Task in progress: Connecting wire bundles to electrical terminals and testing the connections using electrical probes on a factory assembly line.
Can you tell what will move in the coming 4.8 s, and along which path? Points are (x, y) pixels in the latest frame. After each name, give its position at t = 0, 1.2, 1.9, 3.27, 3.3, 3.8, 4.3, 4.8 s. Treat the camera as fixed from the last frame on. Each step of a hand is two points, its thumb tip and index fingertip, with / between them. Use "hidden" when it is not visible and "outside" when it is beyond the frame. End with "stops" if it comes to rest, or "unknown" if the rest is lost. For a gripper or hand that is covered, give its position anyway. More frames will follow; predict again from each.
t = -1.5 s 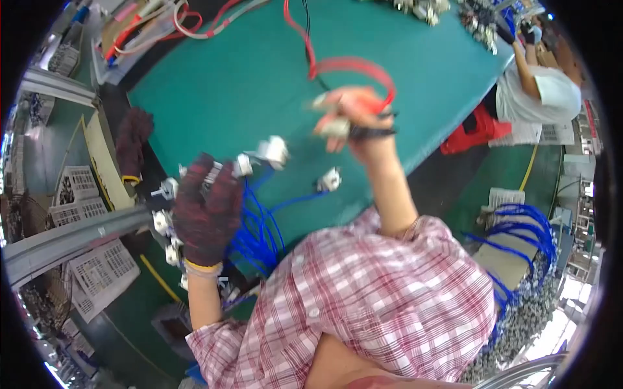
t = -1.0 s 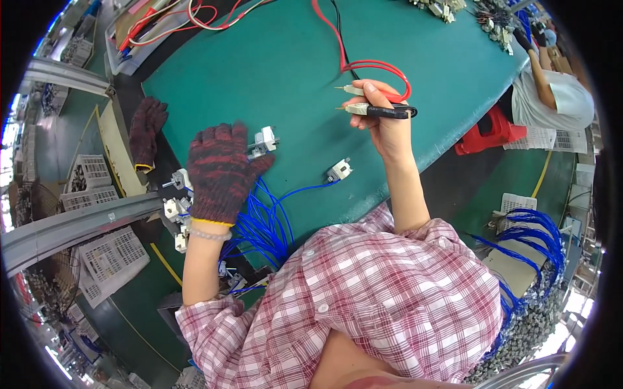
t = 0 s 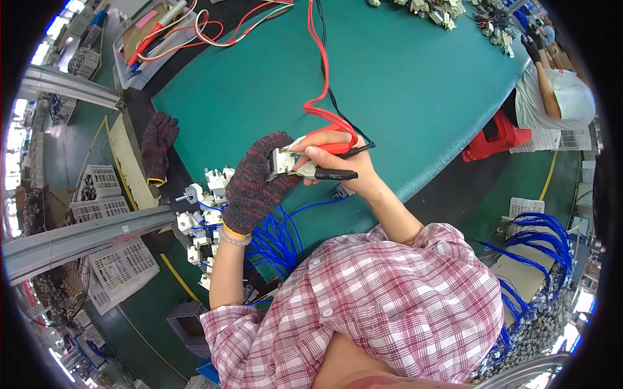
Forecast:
red and black test probes: (326, 161) (317, 162) (411, 118) (339, 164) (339, 160) (340, 167) (315, 160) (311, 161)
white terminal block with blue wire: (282, 160) (272, 164) (247, 175) (247, 175) (247, 175) (247, 175) hidden hidden
white terminal block with blue wire: (344, 191) hidden (351, 186) (301, 160) (300, 159) (301, 162) (294, 167) (286, 171)
left hand: (298, 174)/(281, 140) (279, 175)/(263, 145) (348, 196)/(349, 166) (315, 171)/(303, 137) (315, 171)/(302, 137) (315, 172)/(302, 139) (313, 173)/(309, 143) (313, 176)/(306, 150)
right hand: (309, 151)/(297, 150) (305, 157)/(294, 155) (412, 99)/(393, 93) (318, 154)/(311, 146) (319, 151)/(312, 144) (315, 157)/(310, 148) (295, 166)/(295, 152) (293, 167)/(291, 153)

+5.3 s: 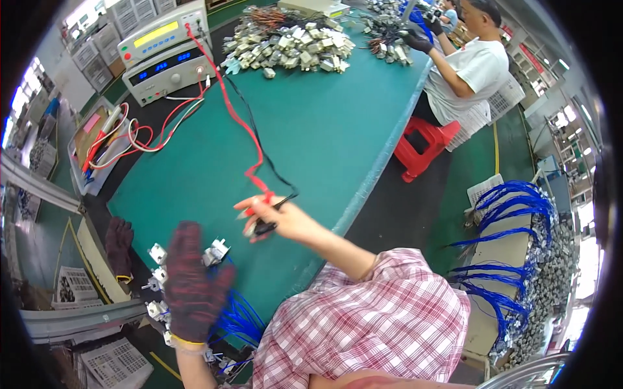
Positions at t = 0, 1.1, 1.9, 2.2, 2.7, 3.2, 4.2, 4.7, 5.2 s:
red and black test probes: (260, 214) (228, 189) stops
bundle of blue wires with white terminals: (237, 319) (237, 319) (237, 319) (237, 319) (237, 319) (237, 319) (246, 359) outside (232, 362)
left hand: (224, 267)/(196, 229) (297, 373)/(286, 370) (225, 285)/(222, 287) (287, 344)/(284, 346) (282, 339)/(280, 342) (291, 343)/(287, 344) (261, 356)/(248, 359) (286, 334)/(280, 330) (271, 335)/(269, 336)
right hand: (252, 200)/(239, 210) (279, 329)/(272, 324) (263, 336)/(269, 326) (279, 337)/(284, 329) (281, 330)/(286, 325) (292, 331)/(296, 323) (198, 349)/(176, 347) (221, 354)/(194, 348) outside

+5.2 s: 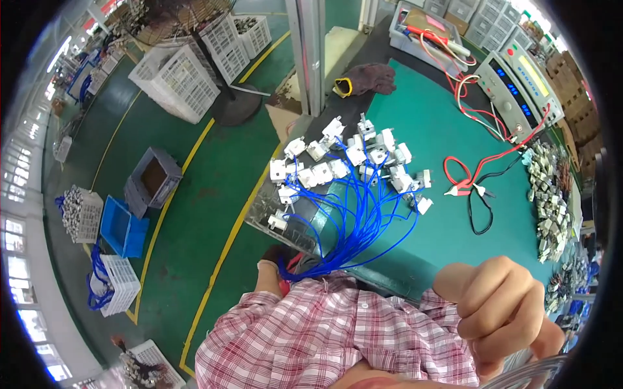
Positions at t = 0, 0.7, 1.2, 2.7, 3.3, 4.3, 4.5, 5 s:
bundle of blue wires with white terminals: (350, 243) (301, 283) (280, 268) (364, 208) (361, 211) (307, 263) stops
left hand: (279, 247)/(277, 245) (162, 220)/(151, 208) (305, 203)/(305, 158) (433, 261)/(467, 253) (430, 271)/(462, 265) (453, 230)/(478, 220) (451, 230)/(478, 217) (454, 247)/(485, 237)
right hand: (471, 387)/(520, 385) (431, 316)/(426, 313) (465, 151)/(438, 114) (481, 285)/(475, 279) (473, 303)/(476, 293) (468, 231)/(474, 236) (479, 252)/(486, 254) (477, 266)/(478, 252)

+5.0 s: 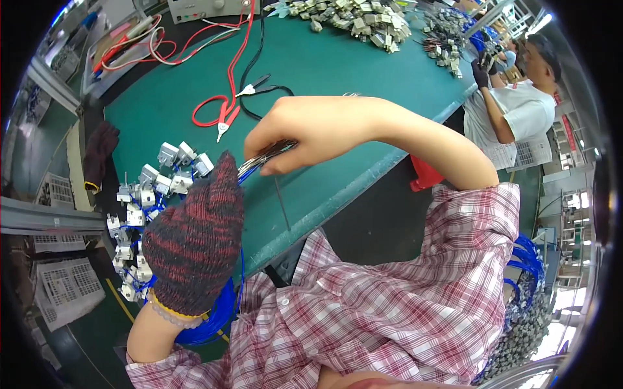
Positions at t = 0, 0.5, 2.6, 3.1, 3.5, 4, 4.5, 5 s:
bundle of blue wires with white terminals: (216, 316) (224, 307) (227, 328) (173, 298) (221, 273) (344, 301) (324, 248) (263, 261)
left hand: (223, 208)/(228, 162) (230, 199)/(237, 157) (240, 191)/(235, 148) (156, 320)/(133, 270) (237, 318)/(228, 301) (191, 235)/(221, 203) (139, 156)/(158, 134) (74, 180)/(82, 145)
right hand: (275, 176)/(264, 163) (263, 174)/(228, 161) (263, 173)/(231, 149) (263, 93)/(234, 86) (375, 33)/(341, 11) (552, 162)/(557, 150) (523, 240)/(525, 230) (462, 262)/(467, 248)

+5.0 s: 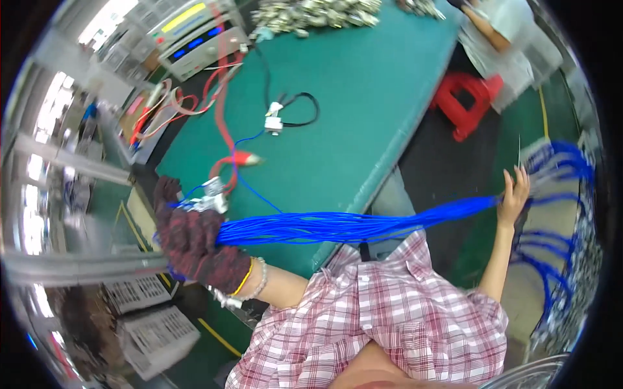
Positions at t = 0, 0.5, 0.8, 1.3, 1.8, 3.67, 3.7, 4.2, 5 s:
bundle of blue wires with white terminals: (326, 228) (328, 237) (325, 247) (319, 223) (284, 229) (569, 90) (569, 88) (575, 91) (559, 62)
left hand: (160, 216)/(161, 190) (143, 302)/(134, 255) (165, 371)/(137, 310) (172, 297)/(141, 260) (185, 233)/(181, 206) unknown
right hand: (510, 184)/(507, 167) (465, 192)/(463, 181) (445, 192)/(442, 181) (338, 122)/(332, 110) (185, 149)/(190, 162) unknown

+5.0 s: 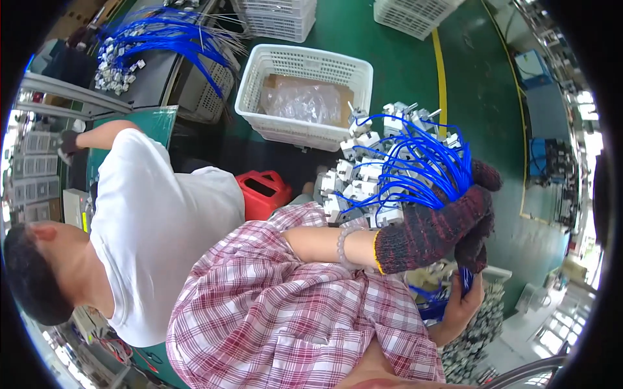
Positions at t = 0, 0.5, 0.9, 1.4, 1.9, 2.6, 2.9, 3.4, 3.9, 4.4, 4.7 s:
bundle of blue wires with white terminals: (433, 170) (353, 28) (290, 15) (153, 8) (122, 29) (144, 41) (153, 40) stops
left hand: (448, 237)/(468, 206) outside outside outside (91, 25)/(91, 23) (105, 52)/(106, 56) (118, 41)/(109, 51) (219, 53)/(219, 55) (257, 133)/(255, 136) (269, 124)/(267, 126) (285, 184)/(284, 186)
right hand: (452, 276)/(465, 266) (443, 122)/(443, 113) (368, 49)/(370, 48) outside (146, 23)/(154, 19) (187, 32)/(184, 25) (300, 48)/(302, 43) (381, 140)/(379, 143) (370, 127)/(372, 128) (383, 155)/(388, 165) (356, 97)/(361, 101)

